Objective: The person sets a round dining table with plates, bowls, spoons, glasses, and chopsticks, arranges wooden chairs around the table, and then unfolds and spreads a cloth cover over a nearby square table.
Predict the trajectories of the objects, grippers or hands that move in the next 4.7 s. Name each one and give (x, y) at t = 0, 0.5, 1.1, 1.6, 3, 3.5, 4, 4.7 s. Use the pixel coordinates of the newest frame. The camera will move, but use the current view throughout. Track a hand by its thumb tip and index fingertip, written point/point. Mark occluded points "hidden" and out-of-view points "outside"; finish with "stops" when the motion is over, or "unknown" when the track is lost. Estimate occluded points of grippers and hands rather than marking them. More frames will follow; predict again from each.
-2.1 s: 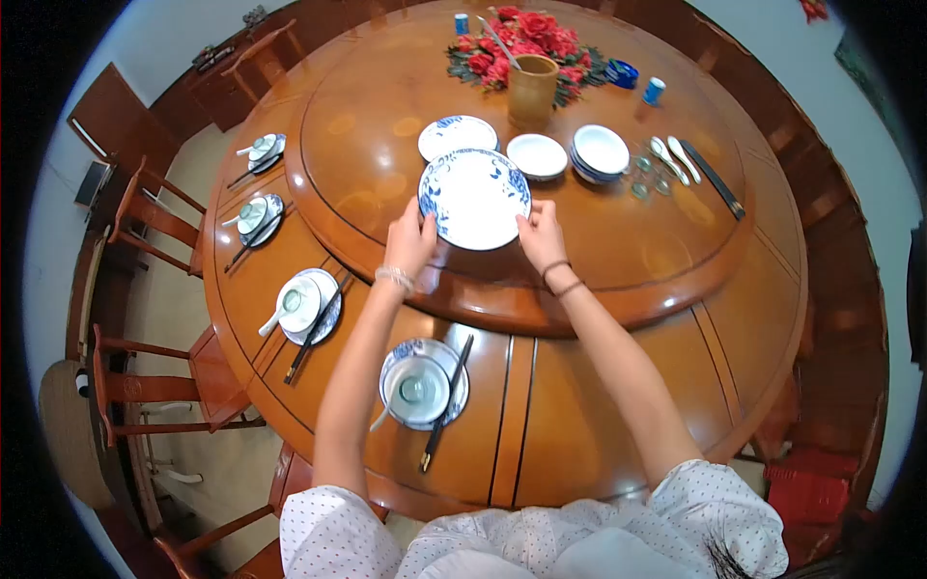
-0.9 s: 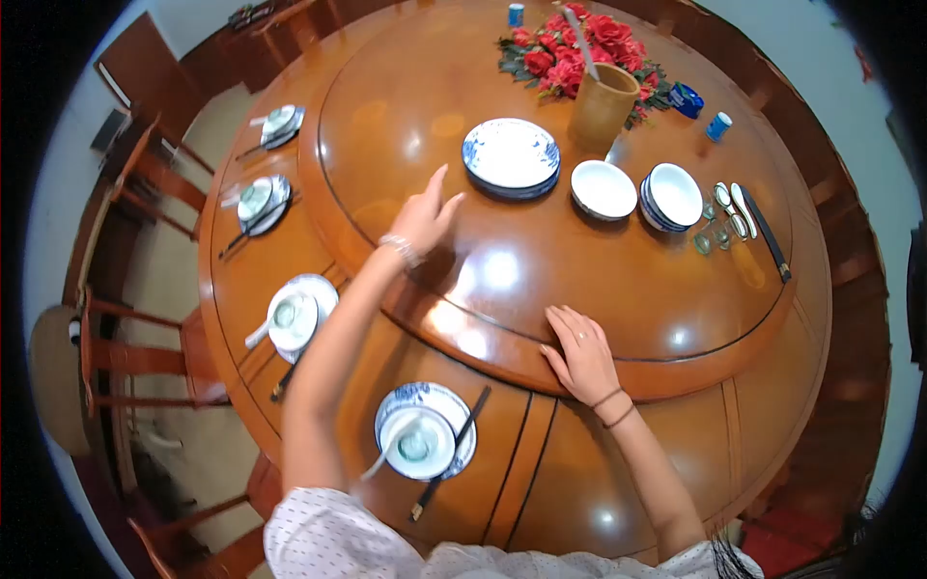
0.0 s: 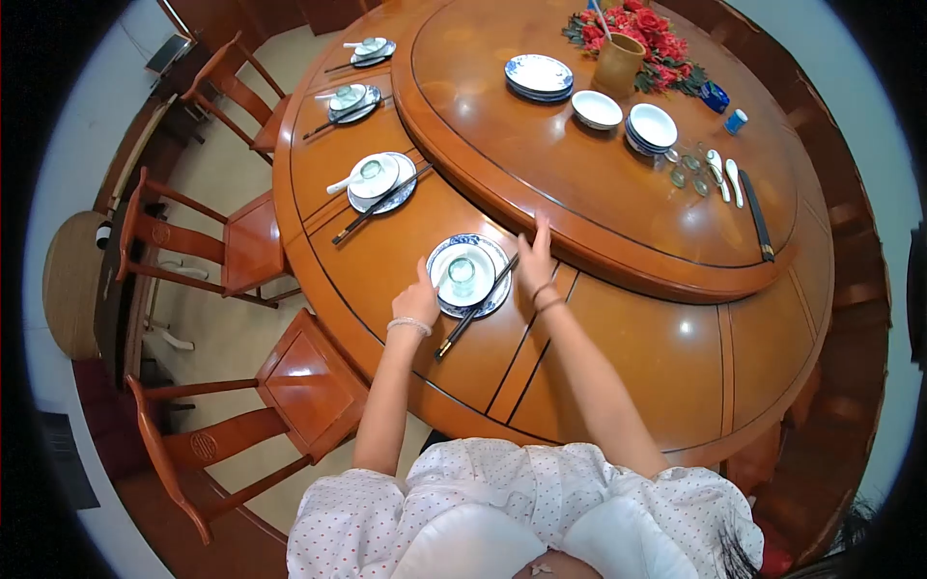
white ceramic spoon: (439, 282) (409, 305) (562, 262) (723, 185) (723, 157) stops
pair of black chopsticks: (478, 305) (482, 301) (642, 330) (765, 232) (750, 217) stops
small clear glass: (461, 271) (461, 271) (461, 271) (461, 271) (461, 271) (461, 271) (475, 254) (635, 212)
small white bowl: (463, 275) (463, 275) (463, 275) (463, 275) (463, 275) (463, 275) (463, 275) (482, 249)
left hand: (436, 289)/(421, 267) (406, 346)/(403, 334) (560, 306)/(558, 307) (728, 215)/(714, 207) (735, 181)/(719, 168) (562, 261)/(550, 280) (452, 271)/(446, 269) (461, 257)/(463, 246)
right hand: (520, 237)/(538, 210) (452, 322)/(468, 321) (630, 375)/(630, 367) (769, 270)/(772, 266) (754, 224)/(761, 219) (765, 259)/(771, 259) (460, 273)/(458, 258) (634, 209)/(643, 200)

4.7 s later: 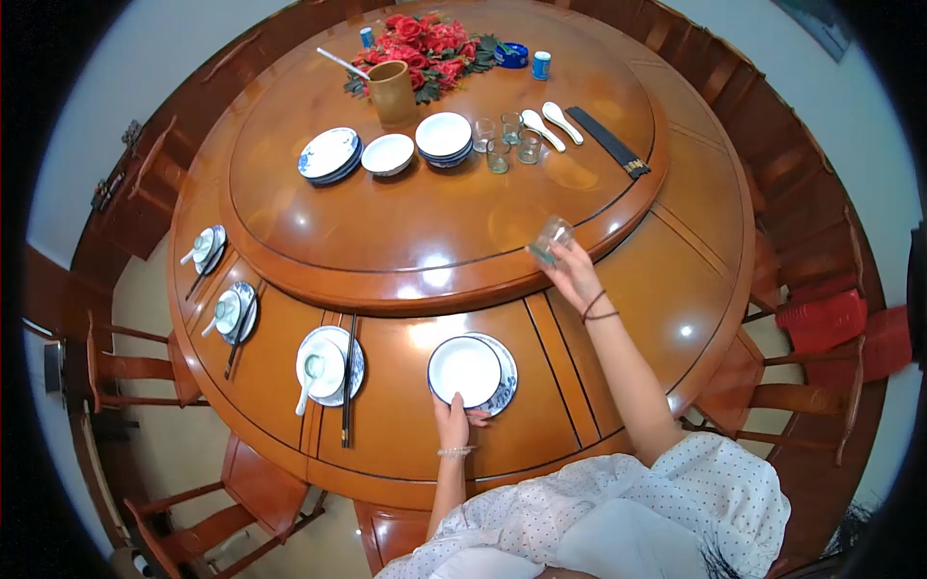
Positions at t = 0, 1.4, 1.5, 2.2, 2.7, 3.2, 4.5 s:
blue-and-white plate: (475, 375) (475, 375) (475, 375) (475, 375) (475, 375) (471, 373) (396, 230)
small clear glass: (549, 240) (545, 159) stops
small white bowl: (463, 372) (381, 140) (380, 142) (388, 153) (440, 155) stops
round wooden turntable: (442, 152) (442, 152) (442, 152) (442, 152) (442, 152) (421, 156) (390, 170)
left hand: (456, 393)/(445, 381) (374, 154)/(356, 146) (370, 156)/(358, 149) (378, 155)/(371, 158) (414, 364)/(401, 355) (452, 400)/(441, 391) (366, 257)/(359, 246)
right hand: (553, 246)/(550, 229) (397, 145)/(413, 123) (395, 148)/(411, 125) (397, 154)/(405, 147) (489, 342)/(491, 322) (466, 295)/(476, 264) (422, 240)/(437, 209)

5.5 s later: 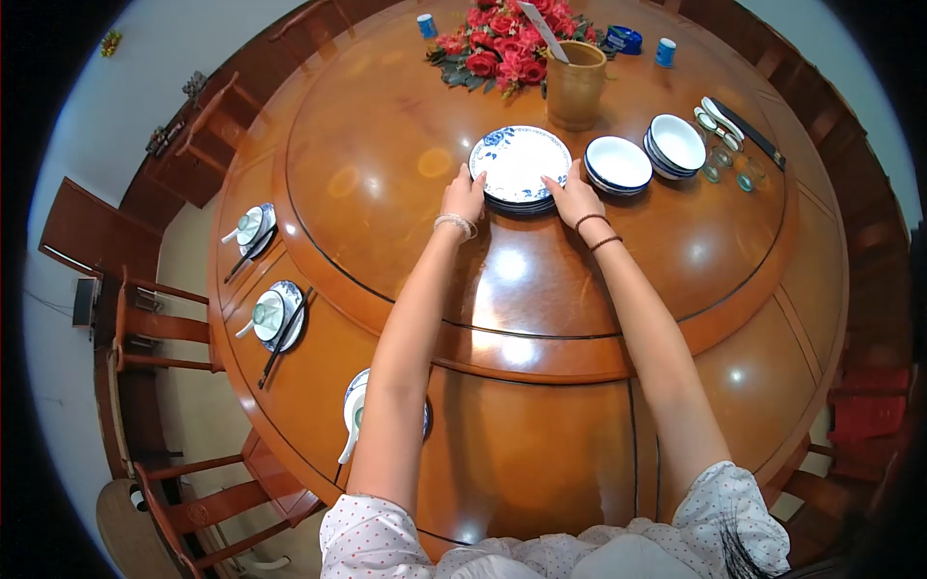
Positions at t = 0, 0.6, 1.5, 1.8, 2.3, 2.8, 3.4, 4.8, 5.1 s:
blue-and-white plate: (520, 164) (432, 95) stops
white ceramic spoon: (352, 439) (352, 439) (352, 439) (347, 431) (288, 414) (558, 337) (512, 301) (669, 138) (666, 143)
pair of black chopsticks: (421, 430) (421, 430) (421, 430) (424, 430) (460, 432) (738, 377) (769, 339) (747, 206) (747, 210)
round wooden turntable: (536, 166) (541, 201) (543, 149) (543, 149) (543, 149) (543, 149) (556, 168) stops
left hand: (483, 175)/(476, 168) (428, 534)/(458, 545) (331, 468)/(315, 452) (354, 457)/(342, 434) (295, 459)/(289, 438) (578, 391)/(567, 364) (549, 343)/(531, 322) (691, 159)/(669, 155) (691, 167)/(670, 167)
right hand: (545, 182)/(581, 161) (522, 387)/(536, 336) (423, 450)/(449, 423) (391, 486)/(434, 468) (449, 509)/(463, 487) (725, 480)/(744, 451) (778, 403)/(777, 390) (773, 226)/(772, 216) (773, 234)/(773, 226)

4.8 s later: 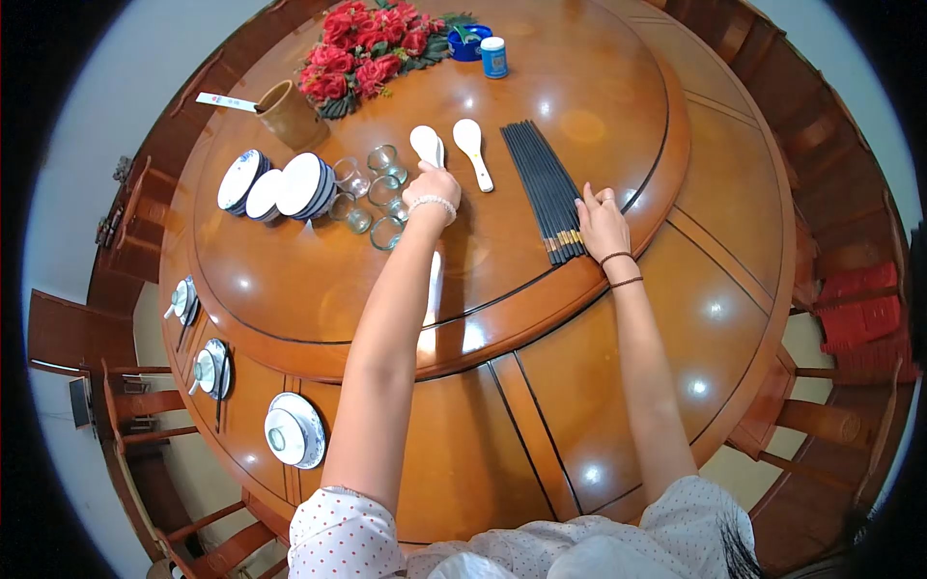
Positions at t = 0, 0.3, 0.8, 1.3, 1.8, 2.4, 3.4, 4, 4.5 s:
white ceramic spoon: (429, 149) (428, 156) (418, 168) (392, 189) stops
pair of black chopsticks: (558, 184) (553, 191) (544, 201) (530, 212) stops
small clear glass: (278, 439) (278, 439) (278, 439) (278, 439) (278, 439) (260, 445) (303, 294) (274, 313) (274, 313)
small white bowl: (285, 436) (285, 436) (285, 436) (285, 436) (285, 436) (284, 437) (243, 407) (234, 241) (252, 212)
left hand: (442, 170)/(423, 172) (447, 177)/(428, 185) (447, 198)/(416, 196) (394, 556)/(375, 539) (263, 509)/(255, 497) (262, 449)/(269, 440) (230, 416)/(234, 403) (224, 261)/(224, 237) (243, 225)/(246, 209)
right hand: (582, 204)/(586, 190) (577, 216)/(580, 204) (559, 233)/(569, 216) (546, 258)/(565, 238) (353, 449)/(367, 438) (247, 460)/(246, 449) (295, 298)/(323, 292) (238, 268)/(255, 247) (257, 232)/(277, 210)

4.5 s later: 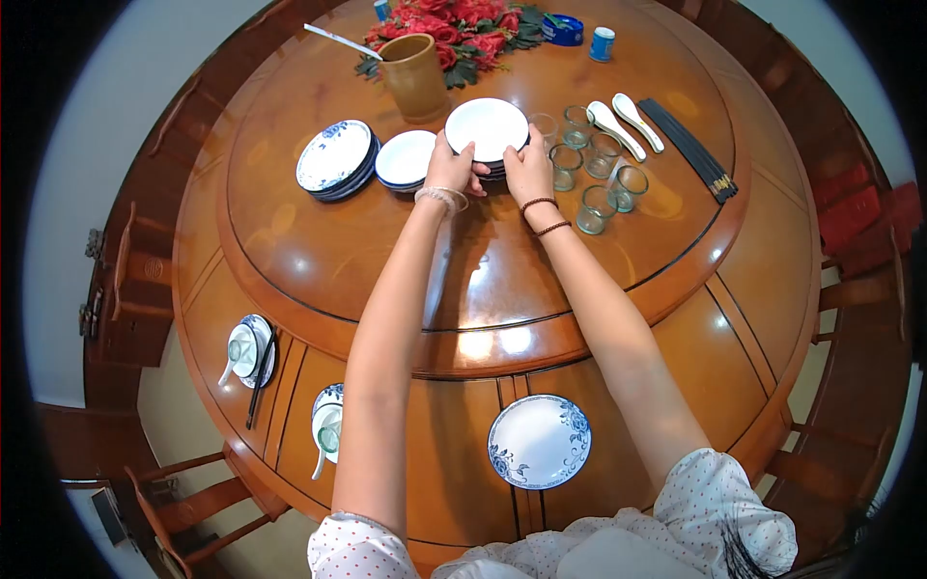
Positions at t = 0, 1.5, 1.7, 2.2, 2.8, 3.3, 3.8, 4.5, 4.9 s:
blue-and-white plate: (539, 441) (508, 500) (477, 491) (428, 270) (378, 189) (280, 162) stops
small white bowl: (487, 129) (517, 153) stops
round wooden turntable: (478, 174) (438, 208) (420, 212) (420, 212) (420, 212) (420, 212) (379, 278) (416, 238) (398, 199)
left hand: (473, 144)/(458, 131) (482, 511)/(470, 491) (461, 505)/(446, 485) (406, 299)/(394, 281) (354, 207)/(355, 206) (356, 211)/(331, 216) (392, 544)/(399, 546) outside/(372, 578) (307, 491)/(284, 480)
right hand: (510, 148)/(533, 126) (582, 338)/(591, 307) (549, 428)/(545, 402) (482, 289)/(509, 242) (414, 199)/(437, 174) (405, 224)/(432, 190) (442, 378)/(432, 348) (366, 403)/(365, 364) (361, 488)/(383, 471)

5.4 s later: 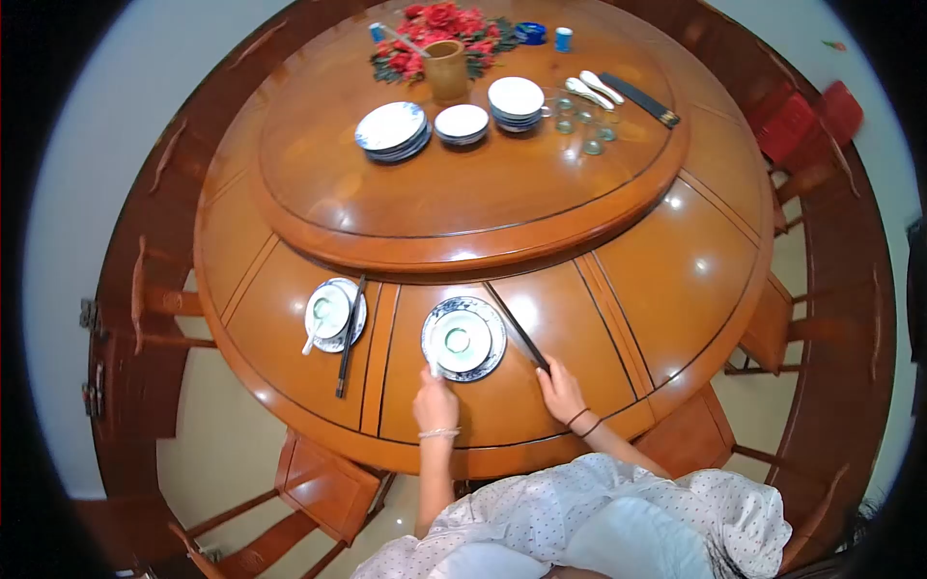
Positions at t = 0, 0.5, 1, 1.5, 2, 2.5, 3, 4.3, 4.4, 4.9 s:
white ceramic spoon: (435, 352) (426, 305) (460, 283) (579, 170) (585, 113) (570, 101) (567, 107) (554, 121) stops
pair of black chopsticks: (517, 329) (526, 223) (475, 233) (654, 217) (651, 126) (625, 139) (623, 145) (613, 154) stops
small clear glass: (458, 340) (458, 340) (458, 340) (458, 340) hidden hidden hidden (512, 317) (525, 296) (516, 197)
small white bowl: (459, 342) (459, 342) (459, 342) (459, 342) (459, 342) (459, 342) (459, 342) (459, 342) (514, 320) (516, 325)
round wooden turntable: (466, 145) (499, 132) (510, 133) (494, 139) stops
left hand: (439, 378)/(433, 370) (452, 344)/(455, 352) (522, 322)/(527, 338) (631, 204)/(634, 219) (608, 123)/(597, 135) (584, 112)/(571, 113) (582, 122)/(566, 123) (498, 336)/(497, 332) (501, 336)/(497, 331) (497, 337)/(492, 326)
right hand: (541, 371)/(544, 356) (566, 248)/(570, 226) (519, 253)/(523, 226) (683, 240)/(677, 225) (670, 148)/(670, 143) (639, 143)/(641, 137) (633, 152)/(632, 146) (523, 318)/(520, 306) (534, 304)/(537, 288) (494, 205)/(521, 191)

